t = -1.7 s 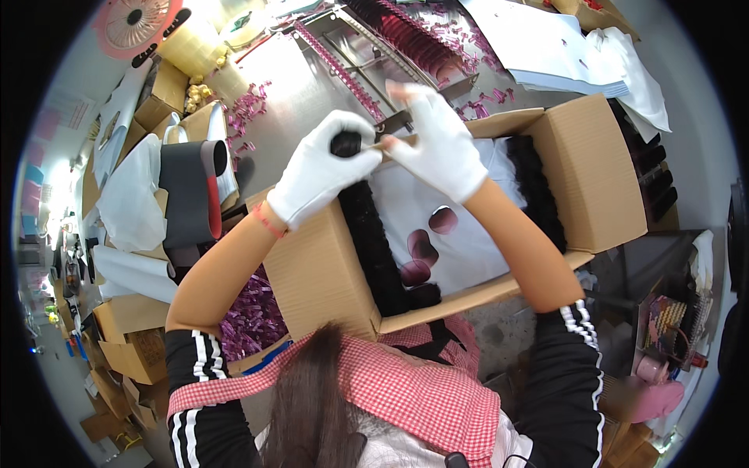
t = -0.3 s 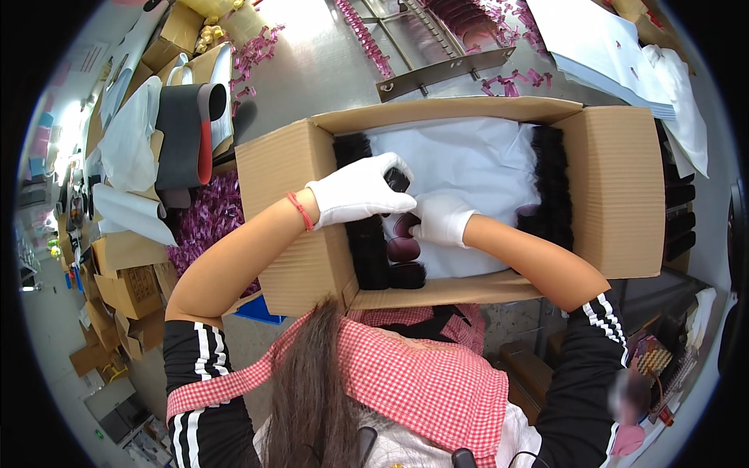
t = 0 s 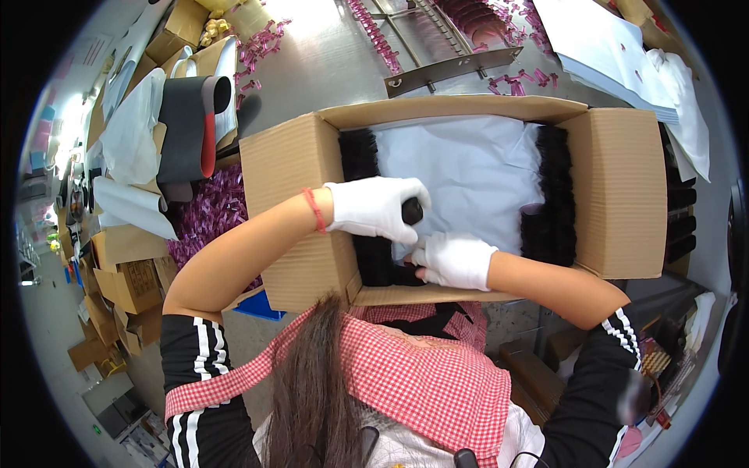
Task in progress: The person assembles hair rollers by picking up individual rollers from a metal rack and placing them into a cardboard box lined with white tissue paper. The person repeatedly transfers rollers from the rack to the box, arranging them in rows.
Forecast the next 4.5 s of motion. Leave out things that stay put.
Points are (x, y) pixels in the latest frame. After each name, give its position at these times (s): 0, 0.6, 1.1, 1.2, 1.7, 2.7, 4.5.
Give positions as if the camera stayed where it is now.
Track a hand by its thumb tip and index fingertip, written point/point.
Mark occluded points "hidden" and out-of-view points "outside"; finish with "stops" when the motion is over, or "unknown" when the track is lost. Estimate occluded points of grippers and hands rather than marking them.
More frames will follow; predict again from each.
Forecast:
stack of dark tinted lenses: (412, 211) (410, 265) (408, 256) stops
stack of dark tinted lenses: (477, 21) (477, 21) (477, 21) (477, 21) (477, 21) (477, 21) outside
metal rack: (427, 35) (427, 35) (427, 35) (427, 35) (369, 5) (389, 3) outside
left hand: (412, 241)/(420, 205) (427, 261)/(422, 245) (445, 222)/(435, 180) (450, 144)/(445, 112) outside/(410, 7) outside outside
right hand: (422, 272)/(415, 262) (409, 268)/(430, 258) (446, 184)/(452, 168) (446, 126)/(445, 107) (347, 48)/(326, 50) (339, 91)/(336, 80) (445, 69)/(460, 30)

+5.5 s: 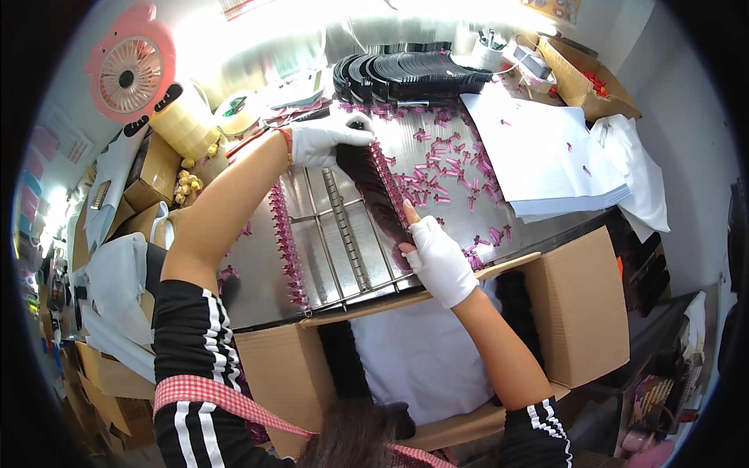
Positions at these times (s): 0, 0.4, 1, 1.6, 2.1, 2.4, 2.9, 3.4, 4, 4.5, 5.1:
stack of dark tinted lenses: (374, 187) (379, 200) (388, 227) (343, 261) (336, 385) (355, 400) (357, 423) (409, 401) hidden hidden (387, 411)
metal rack: (342, 216) (342, 216) (342, 216) (342, 216) (342, 216) (342, 216) (342, 216) (342, 216) (342, 216) (284, 225) (158, 346)
left hand: (375, 138)/(374, 138) (396, 159)/(385, 153) (395, 241)/(397, 208) (349, 259)/(353, 243) (345, 347)/(358, 324) (386, 371)/(374, 347) (356, 412)/(361, 349) (412, 413)/(408, 389) (424, 399)/(405, 385) (397, 403)/(374, 359) (196, 368)/(93, 363)
right hand: (403, 248)/(408, 198) (399, 250)/(406, 201) (389, 259)/(405, 203) (374, 269)/(372, 218) (413, 231)/(414, 229) (413, 320)/(412, 300) (405, 382)/(407, 356) (419, 406)/(412, 394) (414, 403)/(422, 393) (306, 281)/(313, 266) (68, 364)/(237, 189)

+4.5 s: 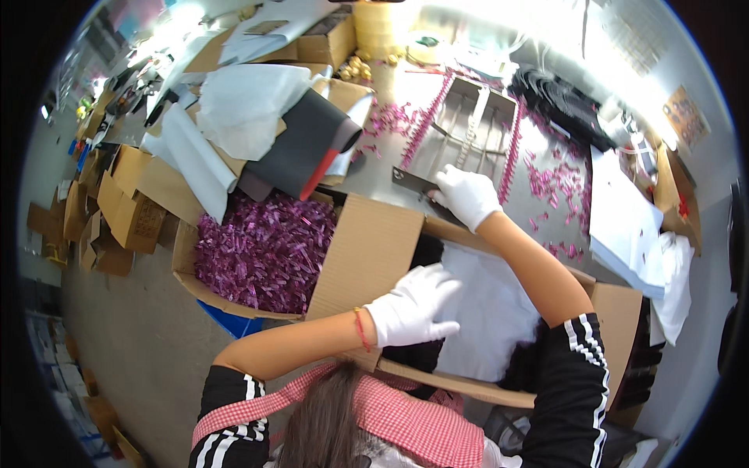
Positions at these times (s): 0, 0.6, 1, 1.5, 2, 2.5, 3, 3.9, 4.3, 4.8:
metal rack: (466, 140) (429, 128) (247, 192) (197, 236) (241, 232) (238, 251) (235, 240) (530, 279) hidden hidden
thin metal rod: hidden hidden hidden (387, 206) (399, 309) (609, 272) (668, 251) hidden hidden hidden
thin metal rod: hidden hidden hidden hidden hidden (402, 131) (673, 242) hidden hidden hidden
left hand: (453, 327)/(457, 281) (399, 169)/(333, 76) (236, 215)/(218, 148) (190, 253)/(172, 202) (221, 261)/(211, 212) (221, 273)/(214, 219) (213, 275)/(202, 213) (517, 275)/(593, 216) unknown
right hand: (433, 194)/(446, 187) (637, 104)/(570, 101) (425, 200)/(424, 228) (472, 160)/(462, 166) (322, 152)/(329, 162) (453, 111)/(450, 116) (727, 279)/(723, 281) (602, 374)/(671, 226) unknown

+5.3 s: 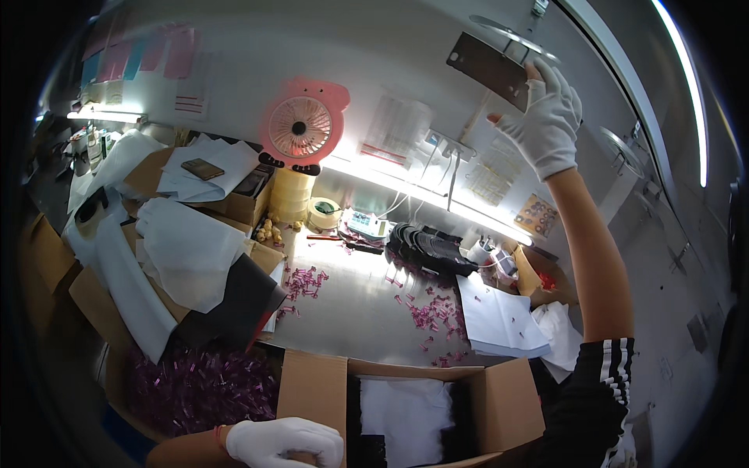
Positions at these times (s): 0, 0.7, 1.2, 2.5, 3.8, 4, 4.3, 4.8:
metal rack: (494, 76) hidden hidden hidden (583, 142) (583, 142) (583, 142) hidden
metal rack loaded with lenses: hidden hidden hidden outside (406, 294) (394, 296) (375, 292) (375, 298)
left hand: outside outside outside outside (392, 249)/(397, 250) (354, 303)/(362, 309) (380, 361)/(379, 354) (377, 354)/(369, 350)
right hand: (495, 112)/(527, 73) outside outside unknown

